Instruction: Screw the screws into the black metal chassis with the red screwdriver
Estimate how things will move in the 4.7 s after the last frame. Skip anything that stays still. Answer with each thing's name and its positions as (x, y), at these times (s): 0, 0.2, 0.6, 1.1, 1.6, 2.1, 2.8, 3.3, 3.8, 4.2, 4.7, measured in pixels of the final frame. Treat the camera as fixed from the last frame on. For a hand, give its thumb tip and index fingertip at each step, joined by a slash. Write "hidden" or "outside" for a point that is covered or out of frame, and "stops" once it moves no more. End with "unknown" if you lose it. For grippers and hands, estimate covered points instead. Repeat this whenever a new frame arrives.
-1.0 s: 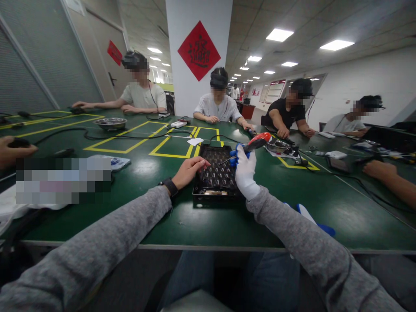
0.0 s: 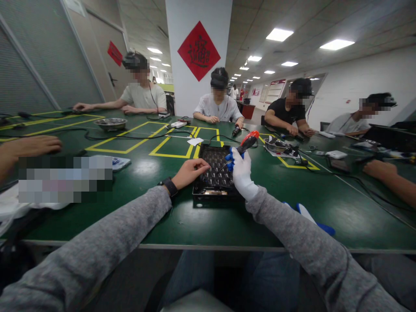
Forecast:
red and black screwdriver: (241, 149) (242, 150) (242, 149) (261, 140) (244, 164) hidden hidden hidden (241, 169) stops
left hand: (209, 167)/(210, 169) (209, 171)/(210, 169) (211, 173)/(210, 171) (210, 171)/(208, 170) (215, 167)/(214, 169) (215, 167)/(214, 168) (216, 169)/(216, 170) (218, 172)/(217, 172) (215, 166)/(215, 173) stops
right hand: (235, 148)/(233, 151) (237, 147)/(234, 149) (238, 146)/(234, 148) (263, 134)/(252, 136) (238, 166)/(245, 171) (224, 163)/(223, 161) (220, 169)/(219, 166) (220, 170)/(221, 168) (219, 183)/(223, 184) (220, 183)/(224, 184) (220, 184)/(225, 181)

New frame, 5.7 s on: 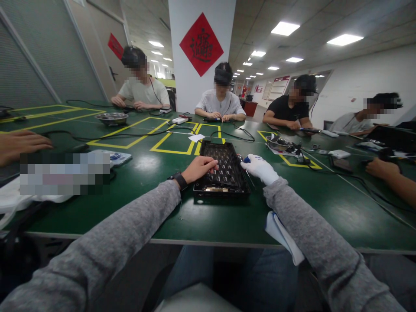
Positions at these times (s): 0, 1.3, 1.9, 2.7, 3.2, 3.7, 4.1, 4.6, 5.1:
red and black screwdriver: (246, 168) (245, 150) (252, 149) (252, 149) (253, 148) (254, 148) (251, 151) stops
left hand: (218, 162)/(217, 170) (218, 162)/(217, 170) (221, 171)/(218, 171) (219, 171)/(219, 166) (219, 169)/(219, 166) (218, 168)/(220, 164) (218, 160)/(220, 178) (219, 160)/(222, 180) (219, 161)/(221, 181)
right hand: (240, 163)/(247, 164) (242, 151)/(239, 150) (249, 149)/(246, 147) (250, 149)/(246, 147) (251, 148)/(248, 147) (252, 148)/(249, 146) (247, 151)/(243, 150) (244, 153)/(241, 151) (244, 154)/(240, 152)

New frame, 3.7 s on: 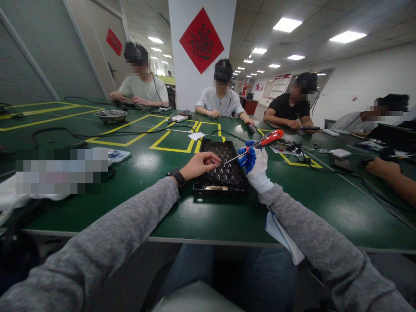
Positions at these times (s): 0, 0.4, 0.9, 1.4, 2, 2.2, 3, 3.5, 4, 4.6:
red and black screwdriver: (255, 146) (251, 149) (249, 149) (249, 148) (251, 148) (254, 148) (264, 144) (236, 139) (234, 139) (232, 142)
left hand: (219, 166)/(220, 162) (218, 158)/(220, 176) (219, 158)/(222, 178) (220, 159)/(222, 180) (219, 159)/(221, 180) (219, 158)/(222, 179) (199, 154)/(201, 147) (227, 165)/(226, 166) (224, 171)/(222, 171) (222, 172)/(221, 174)
right hand: (253, 146)/(250, 144) (248, 149)/(244, 149) (245, 152)/(242, 149) (244, 152)/(241, 150) (247, 149)/(243, 149) (251, 148)/(246, 147) (267, 140)/(259, 143) (235, 137)/(233, 142) (236, 141)/(229, 143) (235, 143)/(226, 144)

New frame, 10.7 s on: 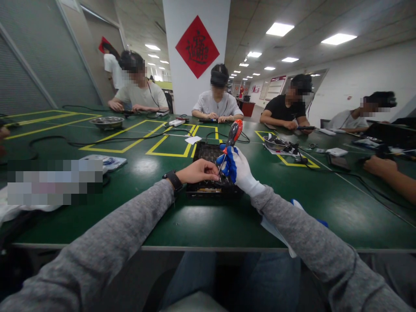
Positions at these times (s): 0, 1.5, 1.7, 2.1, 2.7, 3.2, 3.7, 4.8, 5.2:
red and black screwdriver: (229, 146) (235, 148) (236, 147) (240, 147) (241, 147) (242, 146) (242, 146) (231, 154) (230, 153)
left hand: (219, 181)/(217, 179) (217, 166)/(217, 165) (217, 165)/(217, 166) (220, 173)/(214, 171) (218, 174)/(213, 171) (219, 174)/(216, 171) (219, 174)/(216, 172) (219, 170)/(218, 183) (220, 171)/(216, 181)
right hand: (232, 148)/(224, 147) (234, 151)/(233, 153) (235, 150)/(234, 152) (238, 149)/(235, 147) (240, 151)/(236, 144) (240, 150)/(236, 144) (241, 150)/(237, 145) (228, 158)/(224, 155) (227, 158)/(222, 156)

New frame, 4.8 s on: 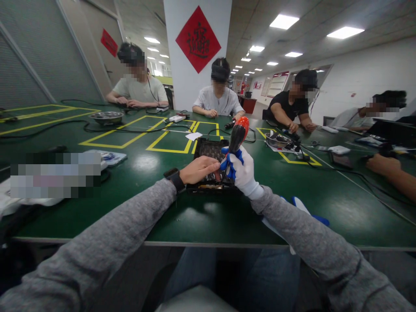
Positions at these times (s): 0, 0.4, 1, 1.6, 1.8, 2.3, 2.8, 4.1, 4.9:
red and black screwdriver: (233, 149) (232, 149) (235, 146) (241, 144) (241, 143) (239, 142) (233, 141) (229, 141) (227, 142)
left hand: (220, 165)/(219, 179) (221, 167)/(217, 177) (219, 165)/(219, 179) (220, 163)/(220, 180) (220, 162)/(220, 181) (228, 172)/(223, 171) (225, 176)/(223, 175) (222, 178)/(222, 177) (223, 178)/(224, 179)
right hand: (229, 153)/(226, 151) (228, 153)/(224, 151) (233, 149)/(229, 148) (239, 145)/(233, 145) (240, 144)/(234, 145) (237, 144)/(234, 145) (235, 142)/(228, 144) (229, 145)/(227, 148) (228, 146)/(223, 147)

